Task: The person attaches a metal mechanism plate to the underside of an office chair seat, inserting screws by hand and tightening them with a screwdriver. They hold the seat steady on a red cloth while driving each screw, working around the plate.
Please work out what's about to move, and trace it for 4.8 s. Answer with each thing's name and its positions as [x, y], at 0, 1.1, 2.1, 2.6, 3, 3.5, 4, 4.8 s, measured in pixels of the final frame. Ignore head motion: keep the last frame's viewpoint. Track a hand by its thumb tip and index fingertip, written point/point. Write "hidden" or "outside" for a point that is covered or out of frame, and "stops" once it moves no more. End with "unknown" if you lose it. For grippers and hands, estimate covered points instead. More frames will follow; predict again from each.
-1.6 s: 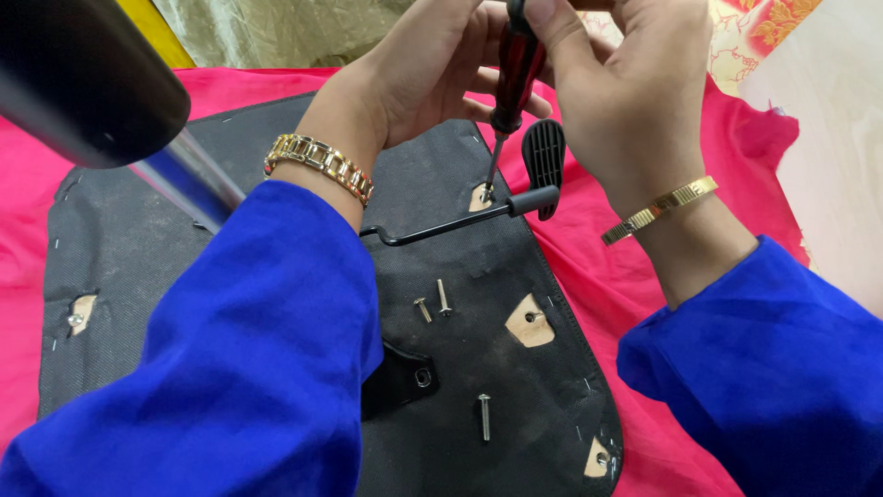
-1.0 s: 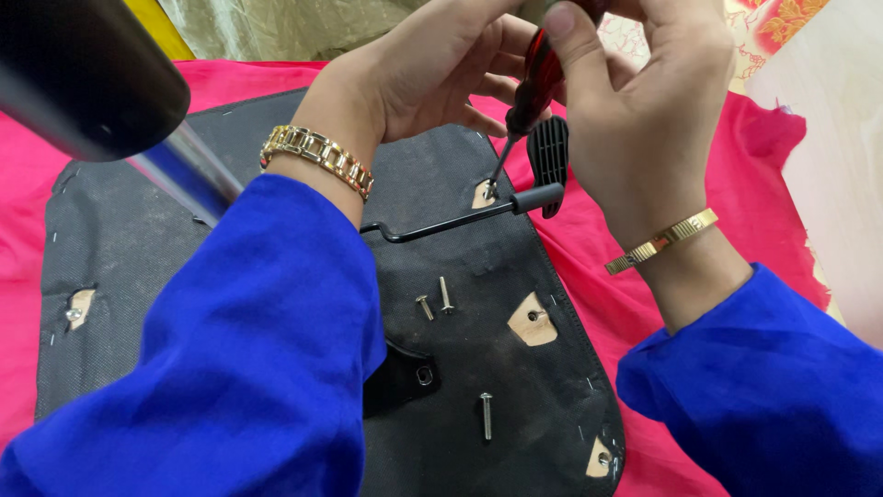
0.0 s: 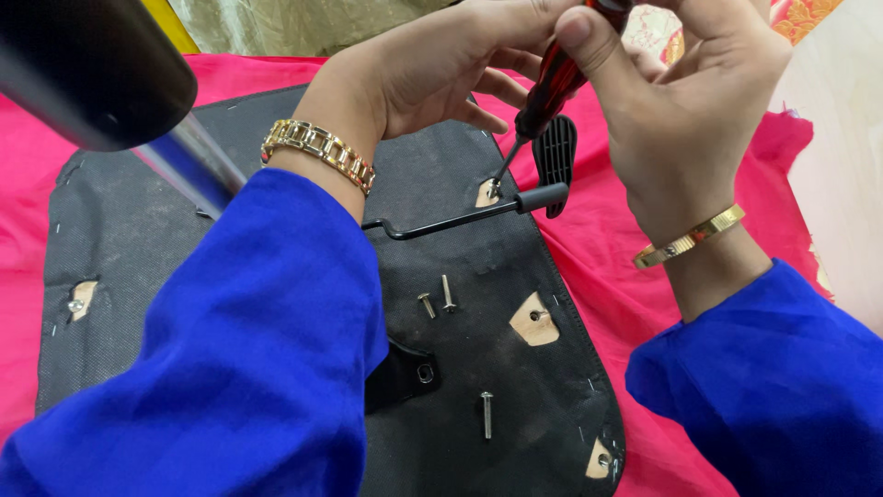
red and black screwdriver: [544, 99] [546, 100] [538, 90] [533, 87] [521, 82] stops
left hand: [572, 3]/[583, 57] [558, 112]/[572, 65] [581, 81]/[601, 49] [571, 75]/[601, 34] [553, 82]/[563, 59] [548, 82]/[560, 55] [539, 82]/[571, 51] [544, 99]/[546, 90]
right hand: [582, 23]/[604, 6] [583, 2]/[595, 5] outside [533, 5]/outside [552, 10]/outside outside [555, 17]/outside outside

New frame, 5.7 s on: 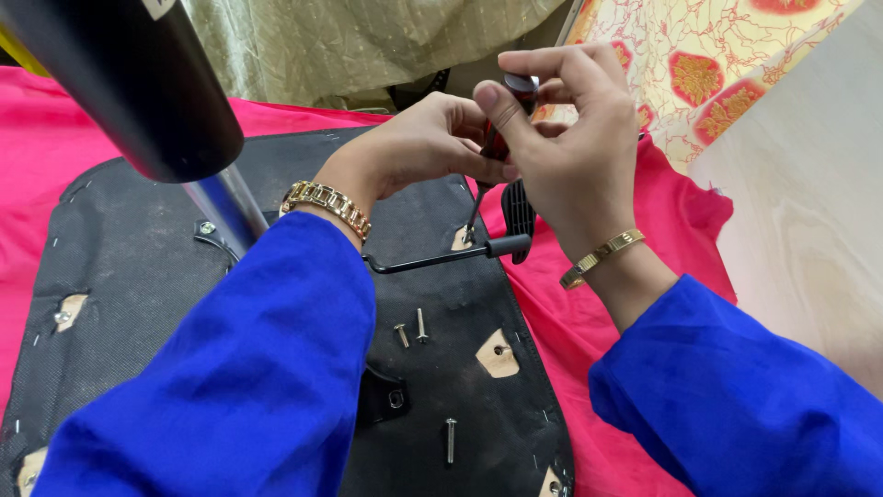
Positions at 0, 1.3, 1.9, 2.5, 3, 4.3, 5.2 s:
red and black screwdriver: [497, 152] [485, 132] [493, 135] [485, 134] [491, 142] stops
left hand: [507, 172]/[514, 158] [539, 109]/[539, 91] [514, 48]/[512, 71] [488, 35]/[511, 84] [545, 51]/[526, 100] [514, 43]/[529, 104] [491, 31]/[532, 79]
right hand: [482, 92]/[508, 58] [469, 299]/[494, 238] [465, 313]/[507, 240] [465, 314]/[507, 240] [465, 314]/[509, 240] [510, 88]/[542, 62] [513, 81]/[519, 72]

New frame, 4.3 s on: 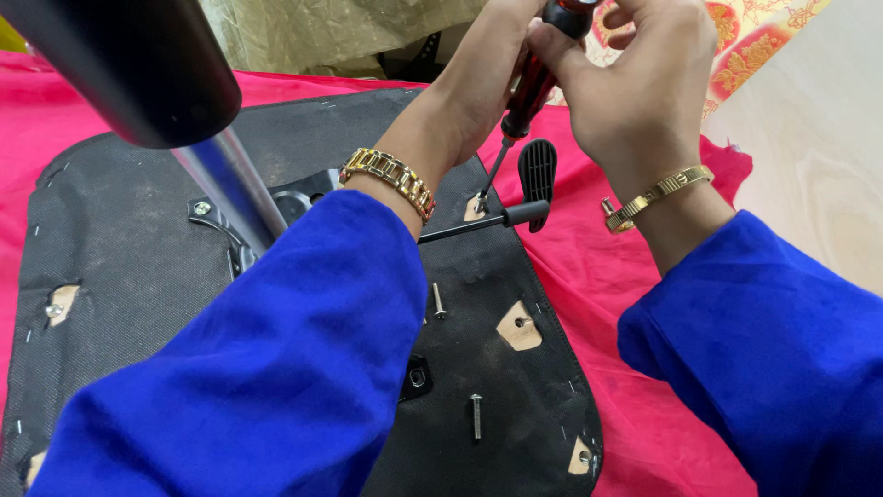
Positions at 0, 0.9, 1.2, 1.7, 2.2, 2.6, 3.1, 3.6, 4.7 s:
red and black screwdriver: [526, 99] [524, 102] [523, 99] [526, 101] [533, 99] [532, 99] [538, 102] [559, 111] [534, 107]
left hand: outside/[559, 57] outside/[563, 27] outside/[551, 33] outside/[562, 36] outside/[582, 44] outside/[559, 46] outside/[602, 36] [562, 90]/[593, 50] [551, 137]/[543, 119]
right hand: [542, 37]/[580, 5] [549, 27]/[555, 16] [546, 11]/outside [550, 12]/[569, 28] [567, 0]/outside [562, 10]/[566, 7] [552, 25]/[567, 13] [573, 28]/[585, 2] [539, 18]/outside

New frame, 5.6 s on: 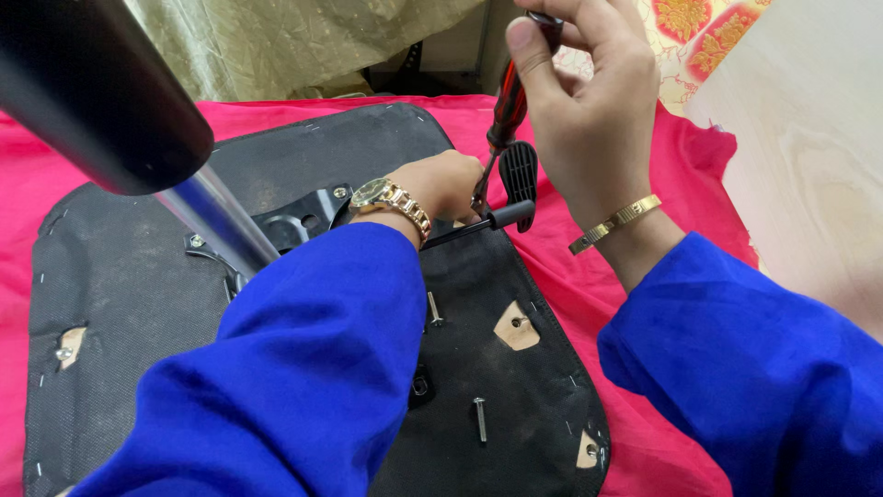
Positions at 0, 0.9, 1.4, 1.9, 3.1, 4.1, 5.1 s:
red and black screwdriver: [509, 108] [522, 96] [510, 94] [688, 146] [628, 291] outside outside
silver screw: [477, 204] [470, 205] [472, 205] hidden [456, 289] [436, 263] [436, 263]
left hand: [472, 224]/[471, 200] [470, 208]/[465, 189] [473, 205]/[466, 191] [439, 183]/[435, 161] [478, 321]/[463, 283] outside outside
right hand: [522, 31]/[526, 3] [547, 32]/[560, 2] [537, 27]/outside [785, 88]/[814, 54] [622, 300]/[602, 263] outside unknown

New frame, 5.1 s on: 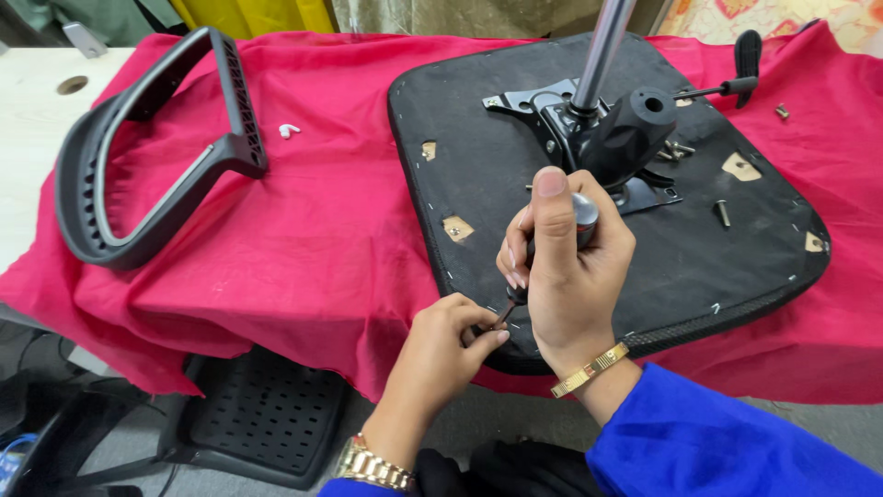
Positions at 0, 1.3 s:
red and black screwdriver: [544, 257] [465, 262]
left hand: [503, 337]/[498, 324] [470, 327]/[466, 315]
right hand: [553, 178]/[543, 227] [486, 190]/[479, 212]

